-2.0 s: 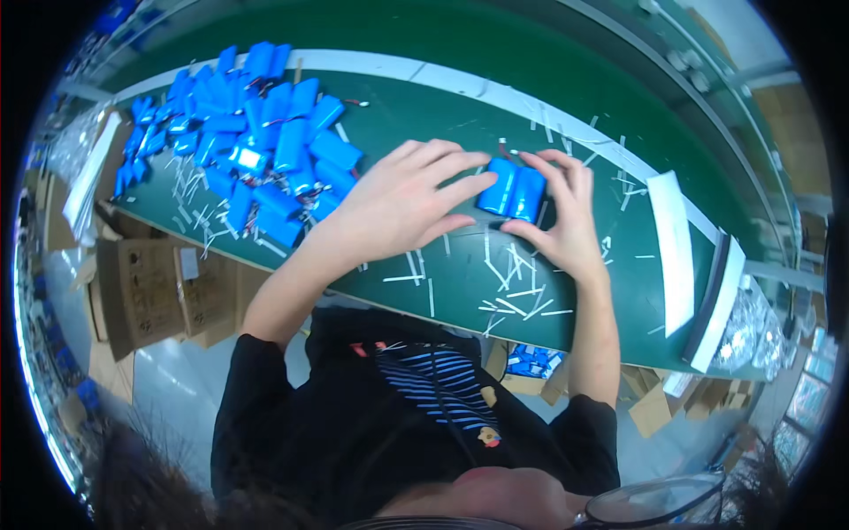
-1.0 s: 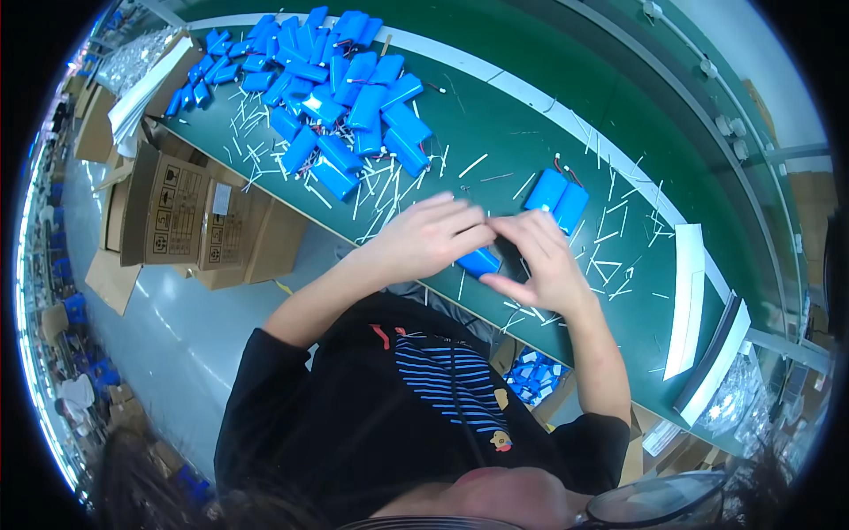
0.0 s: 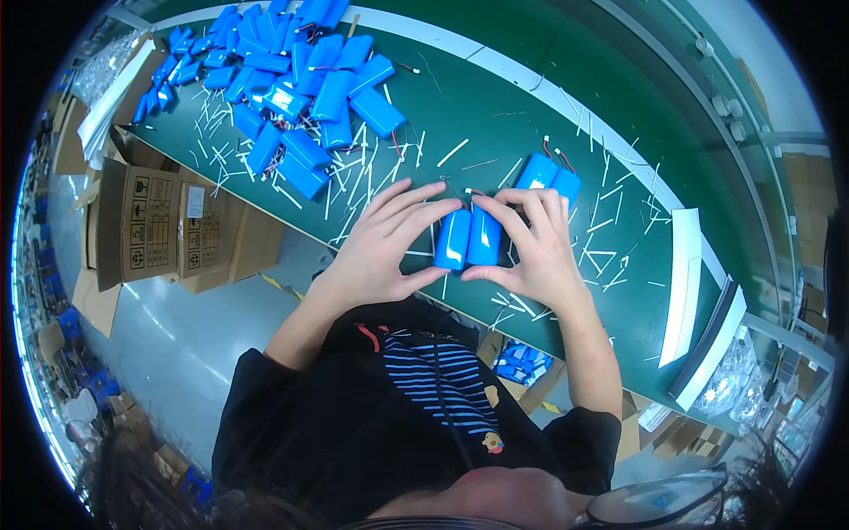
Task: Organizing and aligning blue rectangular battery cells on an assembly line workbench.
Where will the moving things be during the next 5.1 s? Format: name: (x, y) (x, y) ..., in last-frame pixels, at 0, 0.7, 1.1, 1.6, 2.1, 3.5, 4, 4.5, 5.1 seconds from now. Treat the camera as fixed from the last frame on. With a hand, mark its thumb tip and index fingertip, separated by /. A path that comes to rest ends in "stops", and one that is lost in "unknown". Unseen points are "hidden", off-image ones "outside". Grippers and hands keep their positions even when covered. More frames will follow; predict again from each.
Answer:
blue battery pack: (535, 176) (535, 176) (535, 176) (520, 177) (644, 204) (636, 187) hidden hidden (671, 228)
blue battery pack: (564, 188) (553, 197) (558, 194) (552, 182) (655, 217) hidden hidden hidden (675, 237)
blue battery pack: (484, 235) (483, 242) (483, 242) (493, 244) (591, 160) (618, 176) (615, 172) (672, 214) (664, 215)
blue battery pack: (452, 238) (451, 242) (451, 242) (463, 248) (569, 150) (602, 155) (591, 149) (649, 198) (648, 200)
blue battery pack: (378, 113) (386, 120) (419, 220) (448, 208) hidden hidden hidden hidden hidden
left hand: (438, 266)/(461, 208) (365, 117)/(399, 91) (423, 237)/(428, 183) (478, 269)/(488, 205) (576, 180)/(590, 122) (593, 174)/(625, 148) (579, 155)/(610, 131) (639, 215)/(662, 179) (642, 221)/(663, 182)
right hand: (462, 278)/(477, 201) (541, 208)/(538, 177) (546, 200)/(555, 167) (496, 194)/(526, 140) (610, 212)/(650, 171) (619, 179)/(641, 161) (582, 171)/(619, 155) (651, 194)/(668, 186) (690, 210)/(684, 185)

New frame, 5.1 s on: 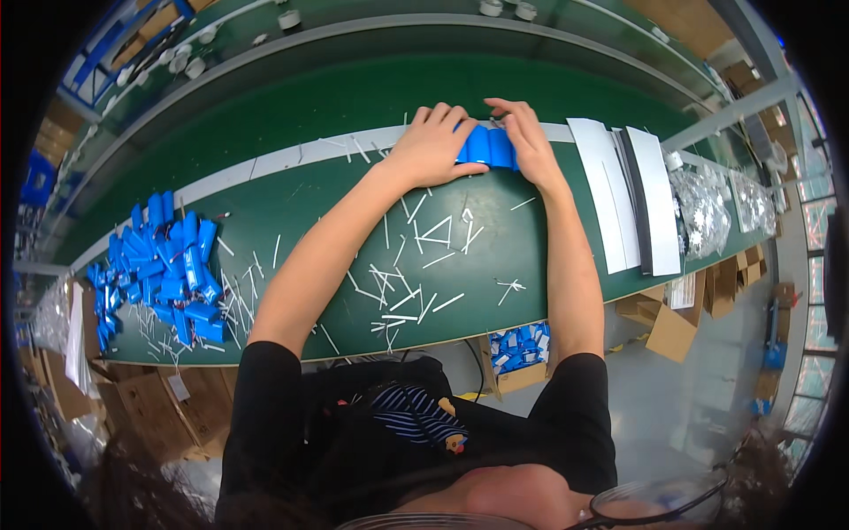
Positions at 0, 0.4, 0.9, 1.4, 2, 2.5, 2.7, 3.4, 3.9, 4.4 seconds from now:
blue battery pack: (499, 148) (494, 146) (487, 143) (482, 153) stops
blue battery pack: (480, 146) (488, 142) (448, 153) stops
blue battery pack: (466, 146) (476, 149) (437, 149) stops
blue battery pack: hidden hidden hidden (299, 292) (334, 277) (343, 285) (339, 285) (340, 283) (345, 281) hidden
blue battery pack: hidden hidden hidden (211, 325) (216, 329) (308, 305) stops
blue battery pack: hidden hidden hidden (188, 326) (188, 326) (188, 326) (188, 326) (194, 333) (298, 303) (305, 314)
left hand: (481, 165)/(472, 119) (487, 163)/(475, 119) (193, 331)/(191, 312) (265, 295)/(261, 271) (245, 331)/(212, 304) (339, 321)/(311, 276) (329, 323)/(306, 283) (212, 337)/(183, 322) (312, 299)/(292, 276) (226, 298)/(222, 280)
right hand: (504, 118)/(486, 104) (494, 136)/(485, 118) (489, 131)/(478, 116) (312, 310)/(284, 279) (358, 312)/(316, 274) (360, 322)/(319, 261) (354, 328)/(309, 269) (345, 289)/(318, 258) (349, 288)/(321, 260) unknown

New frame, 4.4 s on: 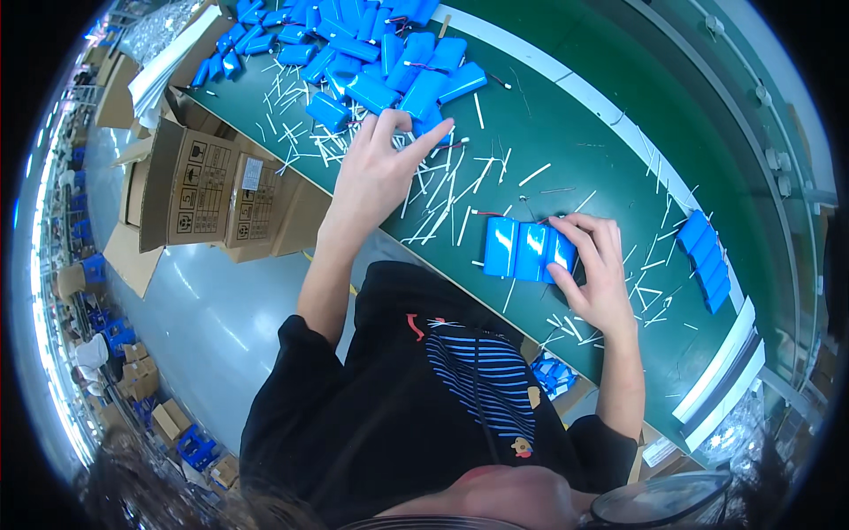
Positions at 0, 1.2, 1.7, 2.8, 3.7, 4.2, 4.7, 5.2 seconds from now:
blue battery pack: hidden (560, 257) (560, 255) (560, 257) (548, 251) (604, 233) (672, 211) (675, 214)
blue battery pack: (532, 252) (532, 252) (532, 252) (532, 252) (526, 251) (595, 227) (667, 198) (682, 220)
blue battery pack: (500, 246) (500, 246) (500, 246) (500, 246) (498, 246) (567, 210) (647, 176) (667, 199)
blue battery pack: (427, 123) (471, 241) (471, 240) (471, 240) (471, 245) (541, 206) (629, 164) (649, 182)
blue battery pack: (422, 94) (422, 94) (411, 144) (424, 215) (452, 218) (527, 199) (588, 185) (633, 176)
left hand: (415, 148)/(430, 129) (476, 218)/(467, 186) (413, 161)/(406, 115) (409, 223)/(426, 184) (489, 273)/(502, 205) (548, 239)/(572, 170) (632, 198)/(656, 151) (636, 204)/(658, 154)

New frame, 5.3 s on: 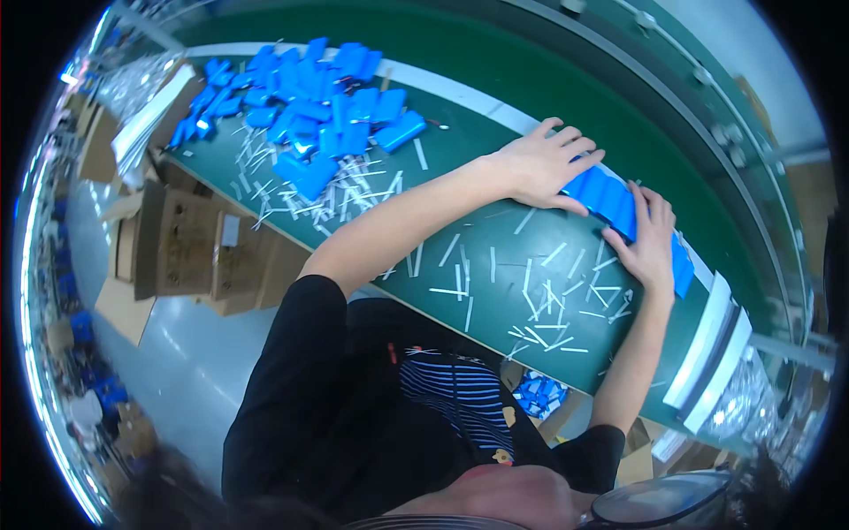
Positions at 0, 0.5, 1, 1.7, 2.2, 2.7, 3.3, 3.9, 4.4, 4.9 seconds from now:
blue battery pack: (626, 215) (610, 200) stops
blue battery pack: (610, 199) (592, 188) stops
blue battery pack: (592, 187) (572, 175) stops
blue battery pack: (576, 179) (551, 161) stops
blue battery pack: (354, 139) (357, 136) (482, 244) (468, 260) (468, 260) (468, 260) (468, 260) (476, 261) (526, 139) (532, 147)
blue battery pack: (389, 106) (389, 106) (389, 106) (415, 179) (431, 251) (431, 251) (441, 250) hidden hidden hidden
blue battery pack: (401, 131) (401, 131) (401, 131) (401, 131) (401, 131) (406, 155) hidden hidden hidden hidden
left hand: (582, 206)/(596, 154) (356, 145)/(362, 107) (464, 260)/(479, 255) (441, 194)/(424, 157) (432, 172)/(414, 152) (410, 173)/(427, 146) (454, 289)/(468, 222) (475, 294)/(491, 227) (532, 160)/(529, 110) (542, 156)/(540, 120)
right hand: (608, 223)/(629, 183) (632, 208)/(638, 178) (637, 205)/(637, 182) (632, 206)/(633, 185) stops

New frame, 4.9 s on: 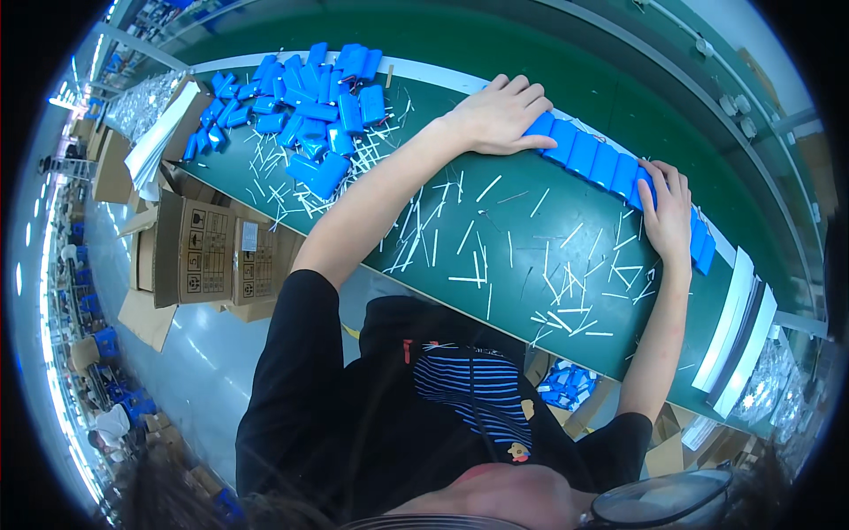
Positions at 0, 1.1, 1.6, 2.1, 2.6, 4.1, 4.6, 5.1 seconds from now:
blue battery pack: (350, 113) (353, 108) (468, 95) stops
blue battery pack: (373, 105) (373, 105) (373, 105) (380, 112) (442, 95) stops
blue battery pack: (370, 64) (370, 64) (370, 64) (370, 64) (370, 64) (395, 79) (381, 99) (417, 86)
left hand: (551, 138)/(546, 102) (378, 105)/(376, 91) (472, 69)/(460, 75) (356, 111)/(390, 100) (438, 82)/(450, 67) (414, 96)/(408, 67) (397, 106)/(394, 81) (385, 64)/(395, 43)

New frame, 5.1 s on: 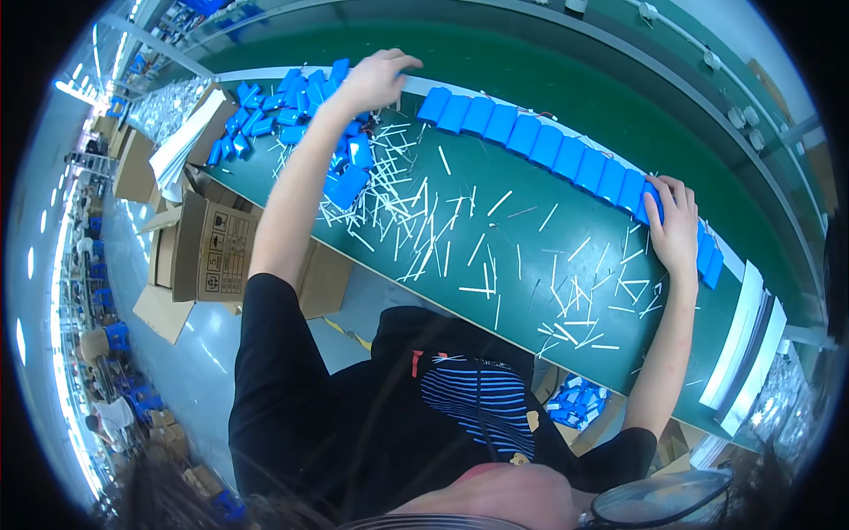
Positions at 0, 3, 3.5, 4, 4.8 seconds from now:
blue battery pack: hidden hidden (360, 101) (359, 106) (478, 190)
left hand: (403, 82)/(413, 62) (406, 97)/(407, 77) (457, 134)/(464, 88) (363, 110)/(367, 86) (464, 206)/(485, 174)

